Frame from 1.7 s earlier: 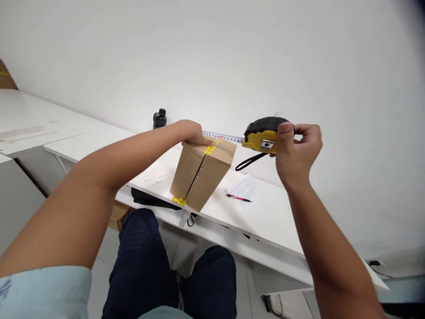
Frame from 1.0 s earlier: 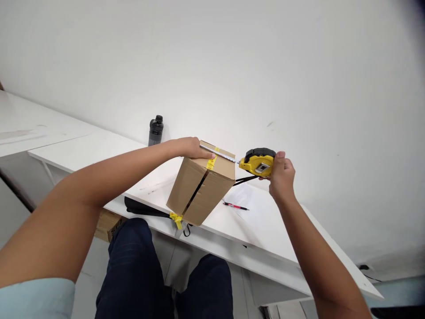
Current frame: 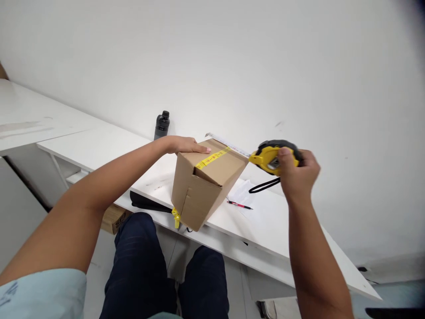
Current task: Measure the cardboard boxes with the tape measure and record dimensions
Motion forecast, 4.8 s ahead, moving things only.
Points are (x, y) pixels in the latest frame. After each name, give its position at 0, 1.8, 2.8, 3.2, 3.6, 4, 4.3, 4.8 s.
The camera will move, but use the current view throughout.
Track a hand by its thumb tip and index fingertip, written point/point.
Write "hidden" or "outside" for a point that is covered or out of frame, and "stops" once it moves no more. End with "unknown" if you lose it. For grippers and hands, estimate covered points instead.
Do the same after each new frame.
cardboard box with yellow tape: (206, 182) hidden (183, 181) (181, 173) (181, 171) (172, 158) (163, 157) (158, 153)
yellow and black tape measure: (274, 158) (215, 167) (238, 177) (235, 176) (249, 194) (230, 199) (231, 202) (230, 197)
right hand: (282, 147)/(286, 156) (218, 162)/(215, 160) (244, 174)/(240, 169) (238, 173)/(237, 170) (262, 193)/(254, 196) (231, 196)/(235, 199) (228, 198)/(235, 200) (225, 199)/(242, 195)

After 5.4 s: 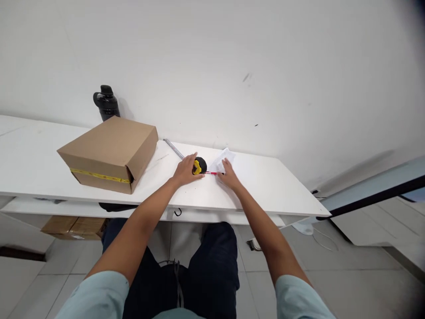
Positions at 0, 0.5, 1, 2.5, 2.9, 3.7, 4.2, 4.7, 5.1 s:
red and black pen: (214, 173) (247, 147) (249, 165) (222, 185) (234, 162) (237, 155) stops
sheet of paper with handwriting: (224, 163) (224, 163) (224, 163) (214, 194) stops
left hand: (204, 174)/(197, 153) (206, 173)/(204, 156) (201, 164)/(200, 155) (203, 163)/(201, 155) (201, 161)/(200, 157) (187, 159)/(187, 163) (186, 163)/(187, 165) stops
right hand: (211, 173)/(216, 163) (246, 158)/(245, 162) (243, 166)/(246, 165) (222, 185)/(224, 180) (225, 162)/(226, 171) (226, 156)/(224, 165) stops

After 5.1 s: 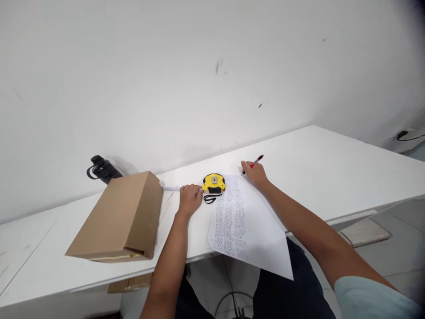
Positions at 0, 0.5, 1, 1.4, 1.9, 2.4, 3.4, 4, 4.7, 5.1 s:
red and black pen: (252, 164) (251, 163) (251, 162) (251, 161) (249, 163) (247, 164) (247, 163) (254, 166) (237, 179) (242, 176)
left hand: (199, 191)/(201, 190) (195, 191)/(201, 187) (194, 190)/(201, 186) (193, 190)/(201, 187) (191, 192)/(200, 188) (191, 193)/(200, 189) (193, 191)/(199, 188) (190, 185)/(177, 180) (193, 188)/(188, 175) (197, 185)/(193, 176)
right hand: (242, 162)/(242, 172) (241, 161)/(243, 172) (243, 161)/(245, 171) (241, 162)/(244, 171) (240, 162)/(241, 173) (239, 161)/(240, 173) (239, 161)/(240, 173) (245, 160)/(247, 169) (244, 171)/(239, 168) (226, 180)/(227, 171)

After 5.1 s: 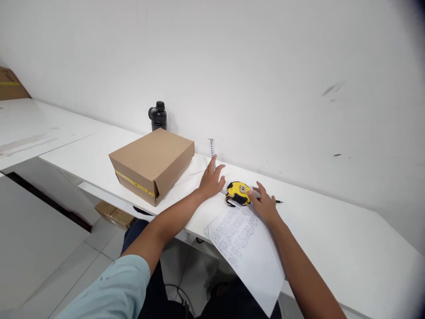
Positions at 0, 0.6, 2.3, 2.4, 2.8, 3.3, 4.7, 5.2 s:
yellow and black tape measure: (240, 192) (242, 192) (218, 156) (216, 150) (233, 148) (240, 149) (215, 155) (213, 156)
left hand: (223, 177)/(225, 167) (219, 165)/(210, 152) (216, 172)/(210, 160) (210, 170)/(207, 158) (164, 160)/(156, 139) unknown
right hand: (250, 191)/(253, 185) (238, 201)/(246, 188) (219, 164)/(225, 146) (217, 161)/(219, 143) (222, 150)/(212, 134) (220, 153)/(207, 140) (208, 164)/(201, 151) unknown

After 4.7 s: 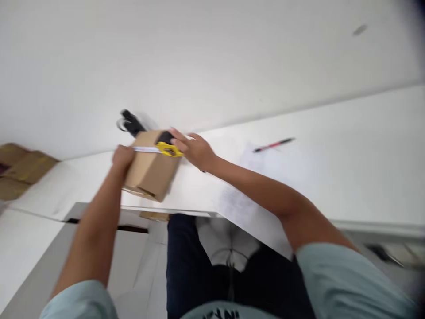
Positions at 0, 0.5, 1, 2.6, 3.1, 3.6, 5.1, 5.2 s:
cardboard box with yellow tape: (151, 166) (151, 166) (151, 166) (151, 166) (159, 171) (190, 159) (196, 162) (197, 163)
yellow and black tape measure: (170, 144) (167, 146) (164, 148) (170, 152) (197, 112) (244, 61) (206, 107) (202, 114)
left hand: (138, 144)/(132, 144) (134, 145)/(130, 149) (135, 145)/(132, 149) (132, 150)/(134, 153) (138, 148)/(130, 147) (160, 132)/(152, 137) (156, 122)/(165, 135) (157, 121)/(165, 135)

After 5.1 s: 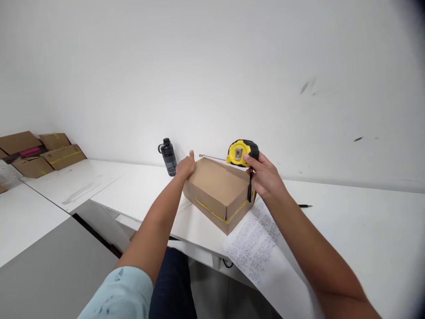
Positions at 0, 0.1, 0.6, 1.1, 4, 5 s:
yellow and black tape measure: (242, 153) (237, 157) (233, 159) (236, 174) (279, 194) (268, 176)
left hand: (191, 150)/(193, 163) (192, 150)/(192, 162) (202, 155)/(199, 161) (204, 160)/(201, 162) (213, 158)/(210, 160) (207, 164)/(207, 163)
right hand: (242, 155)/(243, 150) (237, 158)/(237, 152) (231, 168)/(232, 154) (236, 177)/(233, 162) (277, 189)/(270, 200) (262, 179)/(273, 159)

